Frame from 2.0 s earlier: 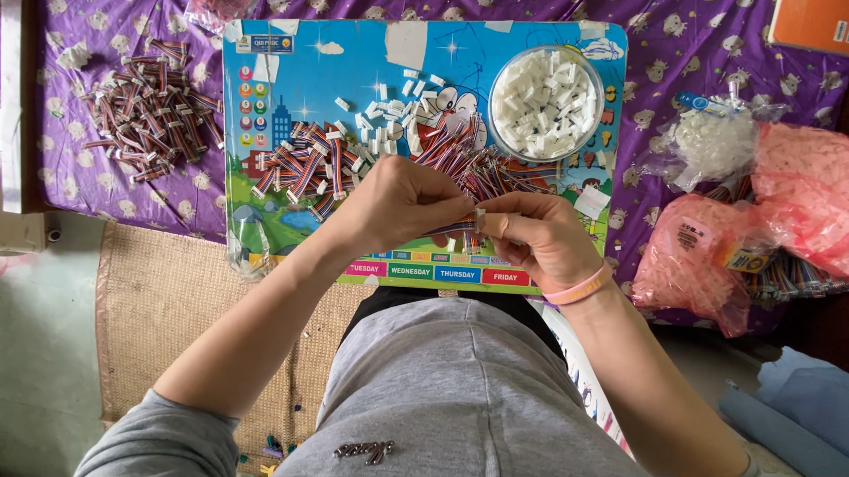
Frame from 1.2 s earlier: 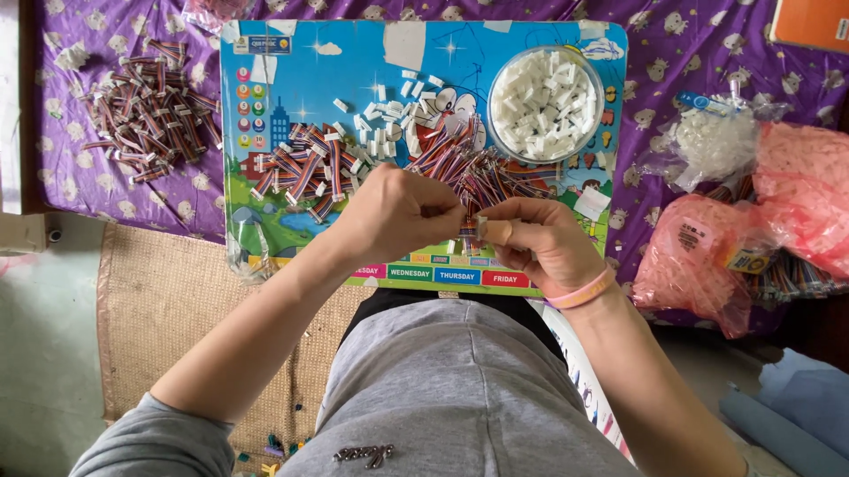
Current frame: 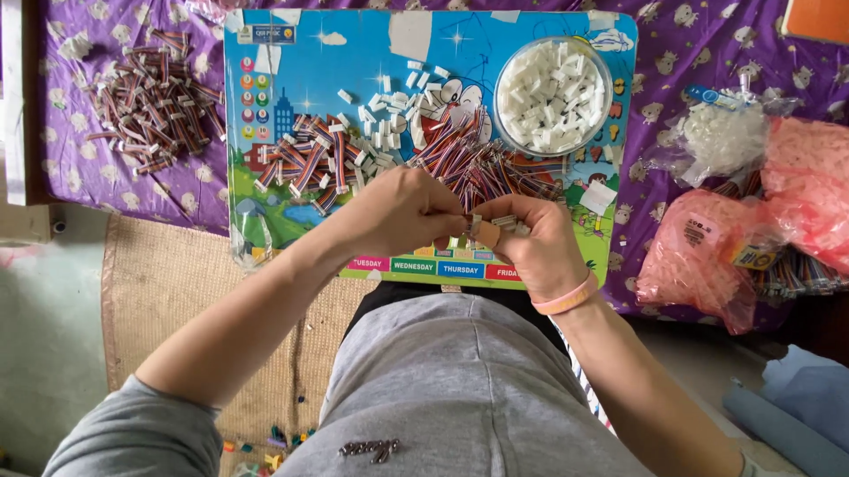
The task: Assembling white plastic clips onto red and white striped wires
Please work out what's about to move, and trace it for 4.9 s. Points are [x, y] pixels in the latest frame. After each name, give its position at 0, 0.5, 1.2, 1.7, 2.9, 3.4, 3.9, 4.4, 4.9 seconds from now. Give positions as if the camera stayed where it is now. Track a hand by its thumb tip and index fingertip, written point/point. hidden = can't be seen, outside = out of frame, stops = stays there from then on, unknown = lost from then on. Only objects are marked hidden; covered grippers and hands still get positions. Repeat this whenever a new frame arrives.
striped ribbon wire: [467, 227] [467, 208] [342, 203] stops
striped ribbon wire: hidden hidden hidden [472, 206] [459, 247] [444, 224] [447, 248] [476, 245] [471, 248]
white plastic clip: [475, 224] [475, 206] hidden hidden hidden hidden hidden hidden hidden
white plastic clip: hidden hidden hidden hidden hidden [506, 198] [489, 225] [484, 234] [488, 242]
handful of white plastic clips: [512, 225] [507, 212] [509, 237] [510, 255] [511, 226] [524, 220] [521, 219] [533, 241] [544, 262]
left hand: [465, 218]/[467, 227] [462, 209]/[455, 220] [441, 224]/[437, 227] [465, 211]/[467, 220] [500, 226]/[498, 246] [471, 200]/[479, 214] [480, 236]/[479, 252] [479, 258]/[481, 269] [467, 261]/[474, 267]
right hand: [472, 230]/[471, 216] [476, 215]/[475, 201] [478, 250]/[481, 260] [487, 214]/[484, 243] [487, 190]/[483, 194] [518, 186]/[469, 173] [487, 237]/[483, 214] [498, 224]/[482, 218] [503, 251]/[488, 230]

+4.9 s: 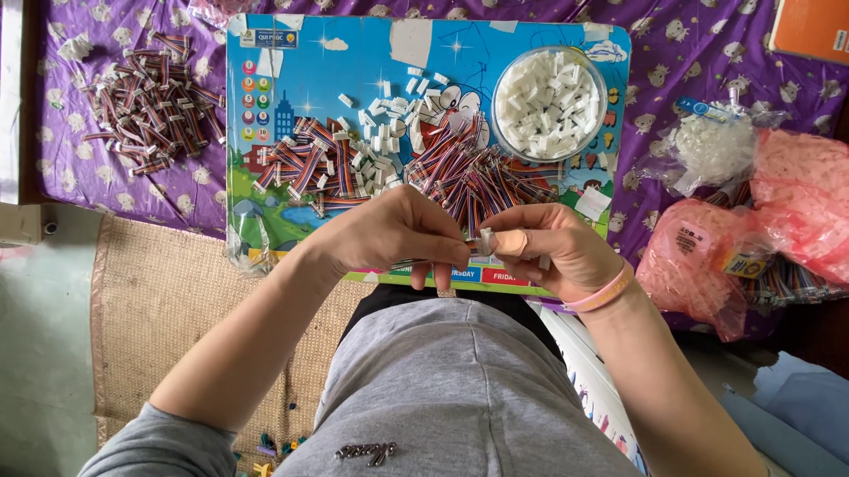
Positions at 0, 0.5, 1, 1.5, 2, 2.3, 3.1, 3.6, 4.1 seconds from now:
striped ribbon wire: [470, 246] [427, 253] [427, 249] [472, 230] [473, 217] [468, 220] hidden hidden hidden
white plastic clip: [486, 241] [482, 240] [482, 237] [483, 228] [481, 213] [477, 218] hidden hidden hidden
handful of white plastic clips: [541, 261] [539, 264] [537, 264] [518, 230] [517, 223] [513, 226] hidden hidden hidden
left hand: [466, 258]/[473, 264] [464, 252]/[464, 257] [466, 251]/[469, 254] [468, 234]/[472, 245] [469, 226]/[478, 245] [463, 224]/[467, 241] [453, 239]/[433, 248] [455, 232]/[443, 237] [453, 233]/[446, 238]
right hand: [501, 250]/[486, 229] [494, 246]/[481, 228] [492, 243]/[479, 226] [488, 233]/[485, 219] [483, 220]/[482, 206] [474, 226]/[477, 213] [491, 238]/[496, 251] [468, 229]/[466, 244] [460, 231]/[460, 238]

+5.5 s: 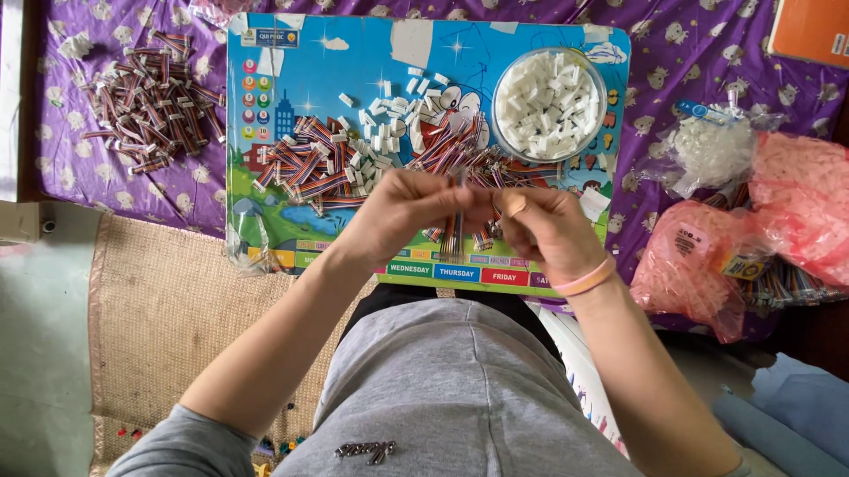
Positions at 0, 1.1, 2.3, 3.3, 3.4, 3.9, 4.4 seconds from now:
striped ribbon wire: [454, 223] [446, 233] [423, 246] [470, 231] [468, 234] [464, 219] [460, 223]
white plastic clip: hidden [482, 214] [484, 234] [480, 231] [478, 237] [470, 221] [470, 222]
handful of white plastic clips: hidden [514, 235] [531, 254] [524, 232] [522, 235] [513, 225] [510, 228]
left hand: [472, 192]/[480, 206] [475, 225]/[479, 235] [465, 242]/[468, 249] [467, 240]/[469, 245] [466, 239]/[470, 244] [462, 220]/[469, 235] [456, 224]/[454, 244]
right hand: [500, 199]/[488, 203] [488, 208]/[478, 189] [494, 243]/[482, 222] [476, 235]/[478, 221] [475, 241]/[475, 226] [468, 227]/[469, 209] [465, 228]/[467, 217]

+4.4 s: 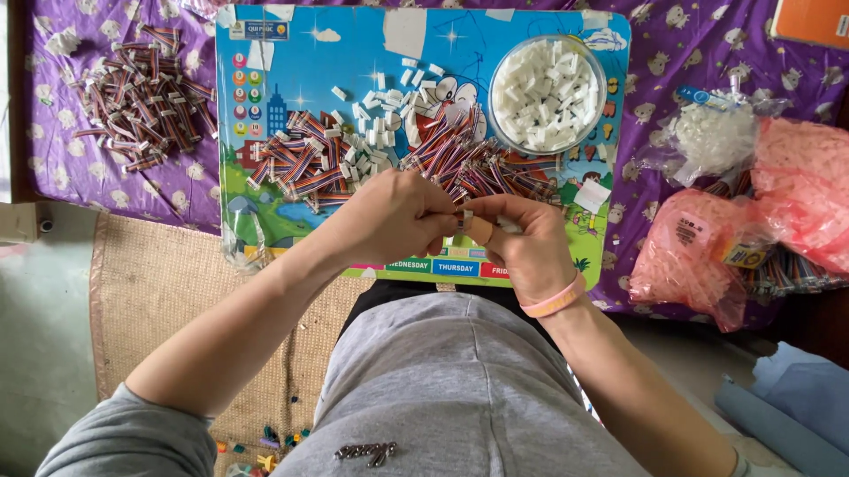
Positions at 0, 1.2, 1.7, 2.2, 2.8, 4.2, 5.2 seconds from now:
striped ribbon wire: [456, 221] [334, 203] [334, 203] [334, 203] [334, 203] hidden hidden
striped ribbon wire: hidden [453, 194] [445, 211] [449, 247] [438, 230] [460, 235] [459, 237]
white plastic clip: hidden hidden hidden hidden [487, 200] [480, 232] [475, 236]
handful of white plastic clips: [508, 224] hidden hidden hidden [509, 226] [521, 254] [516, 232]
left hand: [453, 221]/[451, 242] [462, 224]/[449, 212] [449, 180]/[466, 183] [485, 222]/[487, 239] [464, 220]/[471, 225] [457, 240]/[463, 245] [456, 245]/[461, 249]
right hand: [462, 225]/[464, 213] [454, 239]/[448, 230] [463, 230]/[460, 230] [481, 185]/[478, 194] [492, 211]/[474, 190] [492, 242]/[477, 218] [474, 238]/[472, 226]

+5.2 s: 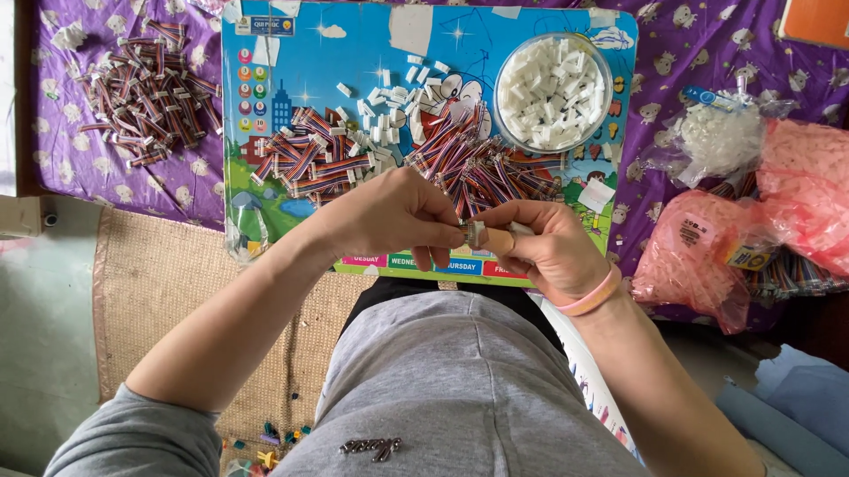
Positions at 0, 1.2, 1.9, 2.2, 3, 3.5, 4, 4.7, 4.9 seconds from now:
striped ribbon wire: [463, 233] [456, 226] [343, 201] stops
striped ribbon wire: hidden hidden hidden [463, 194] [480, 189] [473, 192] [459, 244] [454, 243] [452, 241]
handful of white plastic clips: [520, 229] [504, 231] [518, 243] [488, 245] hidden hidden [539, 210] hidden hidden
left hand: [460, 241]/[465, 246] [453, 225]/[455, 242] [458, 221]/[439, 234] [474, 238]/[459, 241] [474, 215]/[490, 224] [479, 206]/[475, 227] [485, 210]/[477, 227] [490, 218]/[487, 233] [492, 223]/[487, 240]
right hand: [478, 236]/[476, 223] [462, 231]/[463, 221] [498, 210]/[490, 213] [464, 215]/[461, 231] [481, 233]/[485, 236] [463, 241]/[472, 245] [503, 213]/[501, 151] [487, 191]/[480, 191] [491, 196]/[480, 193]

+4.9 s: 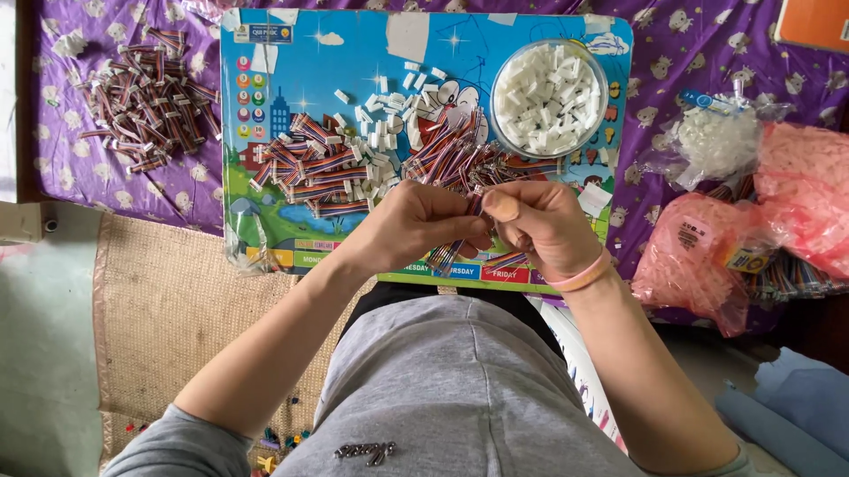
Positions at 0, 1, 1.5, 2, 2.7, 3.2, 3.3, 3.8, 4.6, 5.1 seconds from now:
striped ribbon wire: [450, 246] [453, 250] [442, 264] [448, 228] [437, 236] [444, 254] [443, 255] [468, 260] [423, 255] [424, 255]
white plastic clip: hidden hidden hidden hidden [498, 212] [484, 230] [482, 232] [483, 255] [484, 240] [483, 240]
left hand: [488, 228]/[484, 246] [481, 241]/[481, 255] [484, 244]/[486, 252] [471, 213]/[475, 219] [463, 227]/[468, 233] [474, 247]/[482, 252] [471, 245]/[479, 249] [467, 272]/[475, 276] [462, 254]/[468, 257] [463, 258]/[466, 261]
right hand: [488, 201]/[477, 198] [484, 184]/[485, 222] [477, 195]/[468, 213] [504, 175]/[471, 184] [504, 212]/[487, 192] [494, 228]/[483, 207] [493, 237]/[483, 212] [483, 255]/[469, 226] [496, 244]/[483, 229] [499, 248]/[485, 232]

